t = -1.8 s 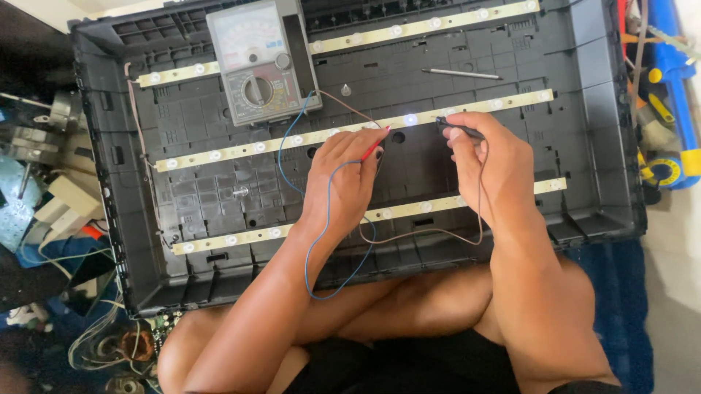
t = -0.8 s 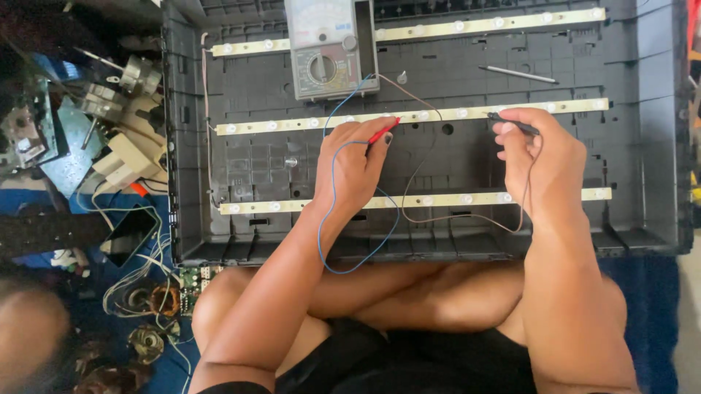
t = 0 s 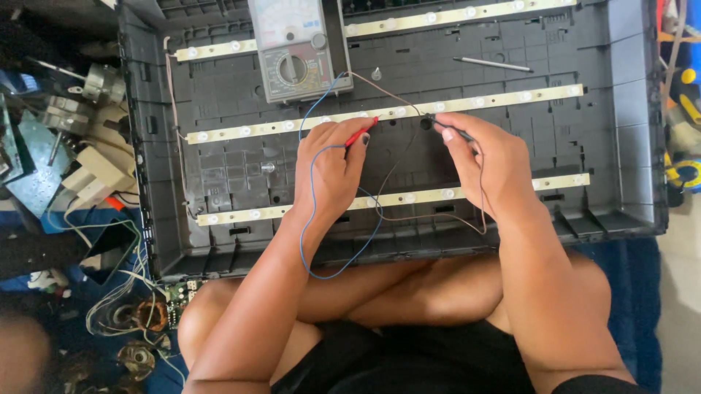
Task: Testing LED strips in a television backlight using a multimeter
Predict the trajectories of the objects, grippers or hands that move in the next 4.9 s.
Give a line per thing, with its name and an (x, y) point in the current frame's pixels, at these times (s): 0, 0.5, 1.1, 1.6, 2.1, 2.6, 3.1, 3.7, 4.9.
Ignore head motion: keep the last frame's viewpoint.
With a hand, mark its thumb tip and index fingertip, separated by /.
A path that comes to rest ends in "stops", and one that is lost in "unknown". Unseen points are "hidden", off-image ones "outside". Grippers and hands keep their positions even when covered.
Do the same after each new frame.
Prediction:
red multimeter probe: (359, 132) (359, 133) (346, 131) (315, 134) (322, 135) (322, 139) (322, 139) (322, 140) (273, 163)
black multimeter probe: (452, 129) (452, 128) (451, 126) (451, 127) (452, 126) (439, 146) (406, 134) (407, 134) (468, 280)
left hand: (363, 137)/(372, 123) (362, 135)/(373, 121) (350, 133)/(359, 119) (317, 140)/(326, 123) (322, 139)/(333, 126) (321, 141)/(331, 128) (326, 140)/(332, 127) (325, 141)/(333, 127) (281, 171)/(287, 152)
right hand: (448, 132)/(439, 121) (446, 131)/(438, 119) (446, 131)/(439, 120) (451, 131)/(439, 120) (451, 131)/(438, 120) (432, 153)/(423, 134) (403, 139)/(393, 127) (403, 140)/(392, 127) (462, 275)/(461, 268)

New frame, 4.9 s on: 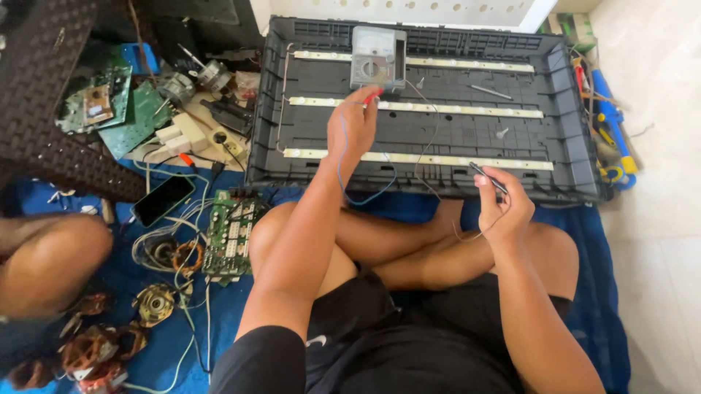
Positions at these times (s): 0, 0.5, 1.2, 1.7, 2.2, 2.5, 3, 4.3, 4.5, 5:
red multimeter probe: (371, 100) (339, 105) (372, 119) (362, 86) (356, 95) (358, 94) (358, 92) (326, 88) (322, 94) (328, 94)
black multimeter probe: (490, 178) (492, 212) (467, 196) (416, 95) (417, 103) (420, 102) (414, 99) stops
left hand: (375, 105)/(381, 94) (341, 107)/(346, 99) (375, 120)/(381, 110) (367, 95)/(372, 86) (360, 98)/(364, 92) (361, 97)/(366, 91) (361, 94)/(366, 90) (331, 93)/(336, 87) (323, 94)/(330, 94) (328, 95)/(336, 94)
right hand: (485, 176)/(486, 170) (485, 210)/(490, 202) (461, 192)/(460, 186) (410, 99)/(406, 94) (411, 104)/(407, 98) stops

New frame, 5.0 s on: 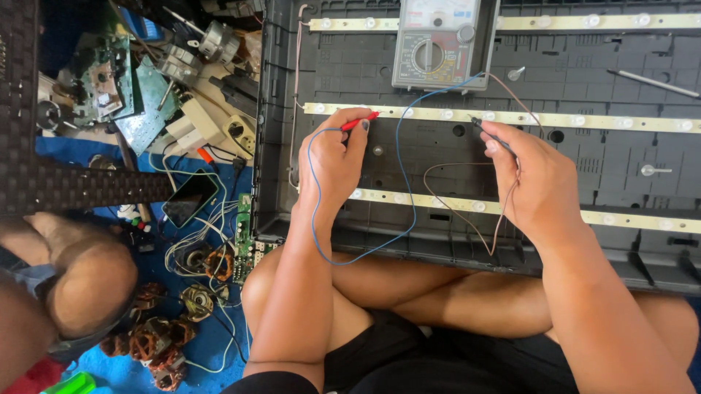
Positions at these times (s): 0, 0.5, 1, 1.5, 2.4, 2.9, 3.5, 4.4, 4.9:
red multimeter probe: (358, 121) (358, 123) (359, 122) (360, 118) (364, 120) (366, 121) (304, 124) stops
black multimeter probe: (496, 137) (496, 138) (495, 136) (474, 145) (462, 125) stops
left hand: (358, 125)/(372, 117) (358, 127)/(373, 118) (361, 128)/(372, 119) (366, 128)/(368, 122) (364, 127)/(369, 121) (364, 128)/(368, 121) (313, 134)/(321, 123) (311, 136)/(318, 124) (317, 134)/(323, 124)
right hand: (497, 145)/(486, 127) (496, 146)/(485, 127) (494, 146)/(486, 130) (444, 134)/(452, 131) (436, 124)/(436, 120) stops

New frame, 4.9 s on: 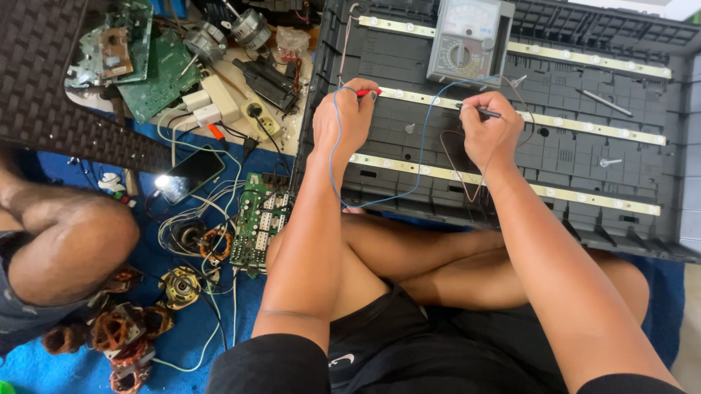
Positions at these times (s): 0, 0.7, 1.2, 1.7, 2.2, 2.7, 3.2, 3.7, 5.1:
red multimeter probe: (365, 93) (367, 92) (366, 91) (366, 92) (347, 81) (329, 82) stops
black multimeter probe: (484, 112) (456, 106) (449, 105) (448, 106) (447, 108) (447, 107) (448, 109) (449, 108) (413, 95)
left hand: (371, 101)/(376, 95) (371, 103)/(376, 98) (370, 100)/(376, 97) (370, 101)/(375, 96) (352, 89)/(358, 84) (335, 89)/(339, 83) (336, 94)/(339, 91) (337, 96)/(340, 93) (331, 85)/(340, 98)
right hand: (466, 107)/(464, 106) (443, 105)/(440, 98) (436, 101)/(434, 98) (435, 102)/(430, 99) (435, 103)/(432, 100) (434, 104)/(433, 100) (435, 103)/(434, 101) (436, 103)/(435, 102) (405, 93)/(397, 92)

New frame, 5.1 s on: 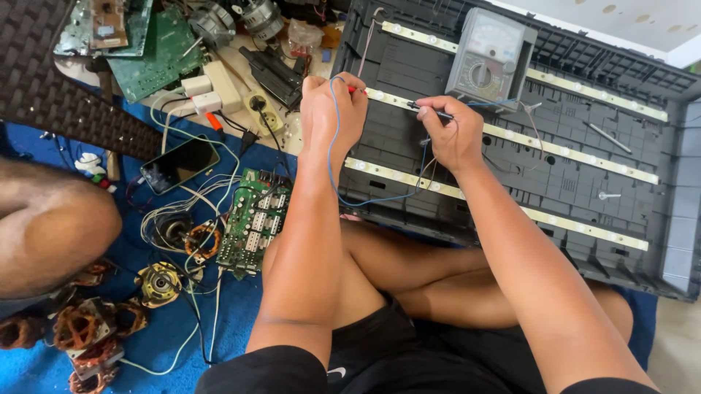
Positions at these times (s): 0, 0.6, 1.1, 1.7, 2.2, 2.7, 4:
red multimeter probe: (353, 89) (353, 89) (354, 88) (351, 73) (351, 68) (355, 73) (366, 65)
black multimeter probe: (434, 111) (435, 112) (435, 111) (541, 75) (530, 72) (582, 128) (667, 222)
grey analog multimeter: (491, 60) (491, 60) (491, 60) (491, 60) (487, 59) (528, 108) (572, 177)
left hand: (352, 90)/(359, 104) (355, 97)/(358, 97) (357, 98)/(359, 98) (353, 82)/(361, 74) (361, 78)/(365, 69) (363, 81)/(366, 72) (372, 67)/(374, 60)
right hand: (426, 108)/(418, 105) (422, 110)/(417, 106) (423, 109)/(419, 105) (525, 77)/(545, 66) (515, 83)/(526, 73) (568, 130)/(578, 118) (645, 204)/(658, 197)

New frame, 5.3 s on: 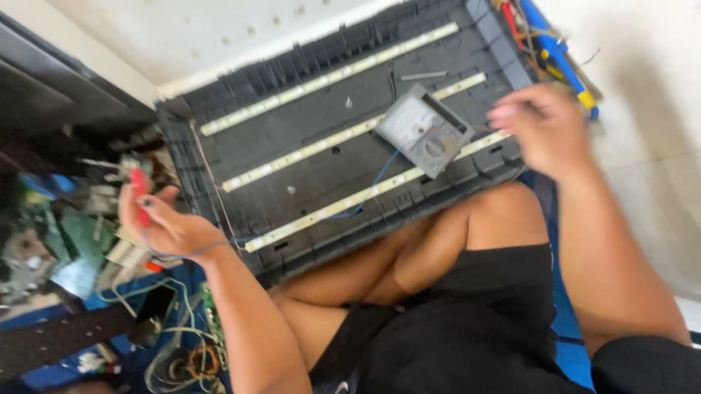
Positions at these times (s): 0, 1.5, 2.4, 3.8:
red multimeter probe: (140, 197) (179, 156) (190, 148) (195, 149)
black multimeter probe: (531, 108) hidden (253, 109) (248, 117)
left hand: (141, 204)/(128, 190) (190, 156)/(186, 148) (198, 152)/(191, 143) (202, 155)/(197, 146)
right hand: (504, 108)/(500, 107) (385, 42)/(386, 41) (244, 112)/(240, 109) (239, 122)/(234, 121)

